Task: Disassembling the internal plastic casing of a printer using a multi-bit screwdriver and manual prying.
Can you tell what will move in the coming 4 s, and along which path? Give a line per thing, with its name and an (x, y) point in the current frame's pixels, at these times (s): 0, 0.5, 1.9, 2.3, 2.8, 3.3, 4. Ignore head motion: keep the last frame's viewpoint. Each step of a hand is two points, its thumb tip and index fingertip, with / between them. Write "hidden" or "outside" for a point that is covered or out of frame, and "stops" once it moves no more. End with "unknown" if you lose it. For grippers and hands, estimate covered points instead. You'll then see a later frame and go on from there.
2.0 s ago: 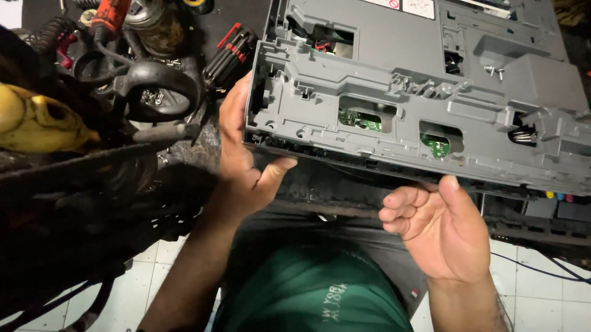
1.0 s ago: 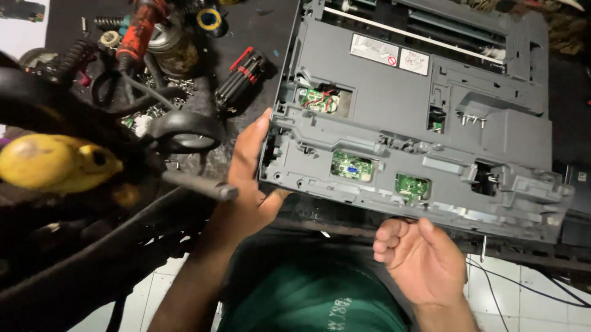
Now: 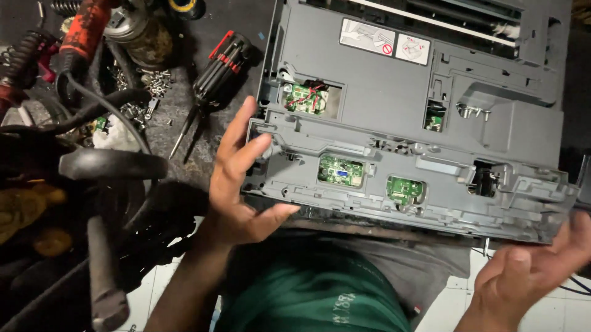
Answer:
gray plastic cover panel: (399, 177) (398, 175) (388, 162) (371, 159) (361, 155) (358, 156) (362, 153)
left hand: (293, 206)/(264, 138) (289, 204)/(253, 123) (300, 204)/(235, 134) (307, 200)/(235, 136) (287, 193)/(235, 142) (286, 197)/(238, 135) (285, 177)/(244, 139)
right hand: (514, 250)/(580, 215) (501, 239)/(570, 203) (414, 280)/(433, 225) (345, 217)/(353, 187) (345, 208)/(356, 183) stops

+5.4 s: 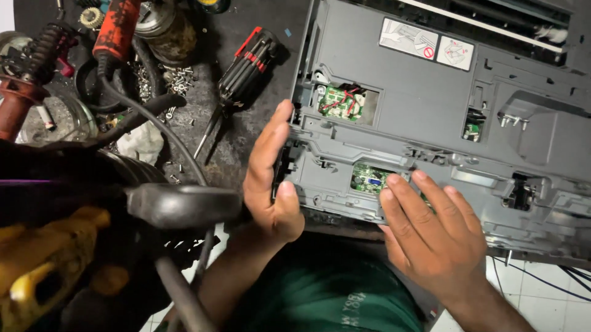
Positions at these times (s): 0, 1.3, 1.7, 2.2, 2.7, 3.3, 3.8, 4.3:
gray plastic cover panel: (434, 175) (403, 182) (405, 190) (406, 189) (448, 190) (429, 185) (422, 186) (419, 191)
black and red multi-bit screwdriver: (246, 69) (246, 69) (246, 69) (246, 69) (246, 69) (246, 69) (250, 30) (271, 36)
right hand: (387, 219)/(383, 197) (580, 243)/outside (566, 245)/(589, 216) (553, 241)/(583, 206) (569, 235)/outside (563, 242)/outside (563, 245)/outside outside

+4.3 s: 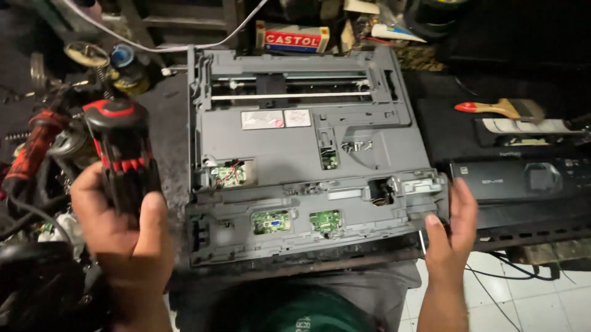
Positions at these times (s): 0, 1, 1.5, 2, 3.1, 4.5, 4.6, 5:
gray plastic cover panel: (319, 215) (316, 212) (316, 212) (309, 220) (329, 204) (351, 209) stops
gray printer body: (300, 140) (300, 140) (300, 140) (294, 145) (298, 141) (289, 146) stops
black and red multi-bit screwdriver: (125, 157) (437, 261) (454, 241) (501, 254) (494, 227) (456, 237) (460, 235) outside
left hand: (149, 197)/(111, 166) (361, 293)/(351, 286) (354, 287)/(352, 256) (205, 242)/(168, 190) (275, 203)/(261, 154) (344, 145)/(349, 141) (363, 139)/(354, 136) (449, 198)/(441, 201)
right hand: (433, 218)/(458, 183) (472, 259)/(435, 239) (480, 238)/(443, 228) (497, 261)/(455, 208) (487, 238)/(446, 189) (445, 249)/(437, 260) (453, 247)/(443, 222) outside

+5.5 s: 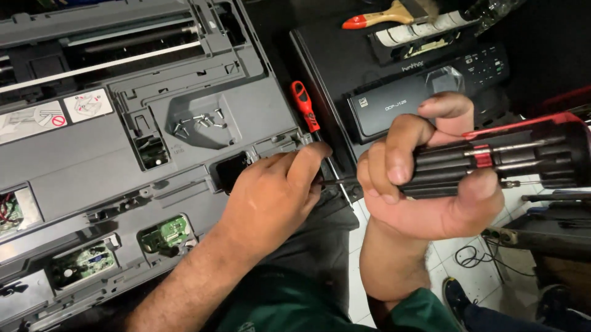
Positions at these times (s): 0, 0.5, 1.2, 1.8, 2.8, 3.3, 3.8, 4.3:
black and red multi-bit screwdriver: (485, 159) (466, 149) (422, 156) (418, 138) (370, 145) (394, 117) (391, 153) (394, 117)
left hand: (305, 181)/(320, 157) (300, 177)/(325, 137) (312, 167)/(329, 134) (259, 174)/(285, 139) (254, 172)/(273, 150) (356, 178)/(359, 132) (339, 187)/(359, 182) (373, 175)/(375, 134)
right hand: (480, 179)/(431, 111) (456, 170)/(405, 111) (393, 191)/(354, 131) (379, 166)/(350, 119) (333, 193)/(304, 151) (354, 142)/(348, 112) (371, 173)/(404, 90) (346, 116)/(375, 69)

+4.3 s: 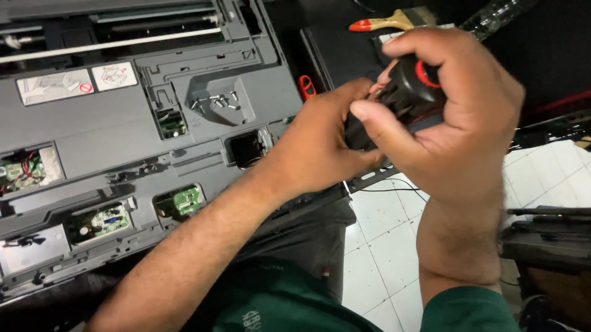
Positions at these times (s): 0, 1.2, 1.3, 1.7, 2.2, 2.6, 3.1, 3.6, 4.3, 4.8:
black and red multi-bit screwdriver: (402, 97) (390, 114) (391, 114) (391, 113) (394, 107) (398, 88) (402, 90) (406, 116) (407, 120) (405, 99)
left hand: (379, 152)/(383, 115) (388, 158)/(395, 132) (384, 161)/(395, 124) (383, 157)/(382, 138) (372, 149)/(394, 128) (381, 142)/(381, 114) (389, 142)/(382, 109) (373, 193)/(410, 106) (385, 159)/(405, 127) (377, 148)/(392, 119)
right hand: (361, 93)/(389, 51) (365, 154)/(380, 72) (371, 154)/(372, 72) (356, 160)/(378, 77) (350, 131)/(387, 68) (357, 120)/(389, 58) (373, 125)/(399, 46) (391, 145)/(396, 87) (372, 128)/(378, 90) (358, 131)/(406, 82)

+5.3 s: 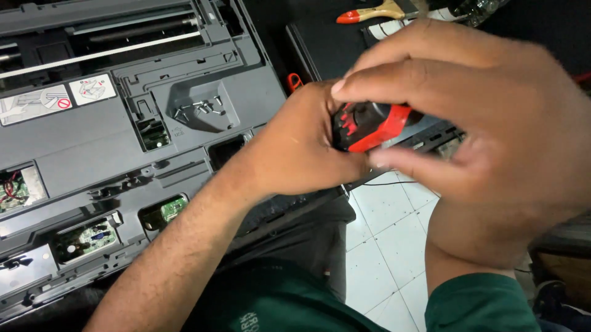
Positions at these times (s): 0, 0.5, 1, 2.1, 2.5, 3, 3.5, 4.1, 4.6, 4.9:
black and red multi-bit screwdriver: (371, 124) (382, 94) (377, 116) (385, 94) (376, 100) (381, 107) (382, 97) (386, 113) (382, 114) (375, 112)
left hand: (364, 161)/(365, 144) (367, 146)/(365, 127) (369, 156)/(377, 134) (365, 151)/(373, 131) (382, 151)/(355, 134) (367, 158)/(359, 140) (363, 153)/(364, 137) (361, 164)/(368, 145) (364, 161)/(368, 140) (357, 159)/(349, 149)
right hand: (359, 153)/(349, 82) (346, 122)/(380, 70) (331, 153)/(374, 68) (366, 141)/(364, 64) (378, 141)/(359, 70) (358, 129)/(364, 77) (363, 129)/(374, 47) (354, 136)/(389, 103) (364, 141)/(365, 85) (360, 147)/(358, 99)

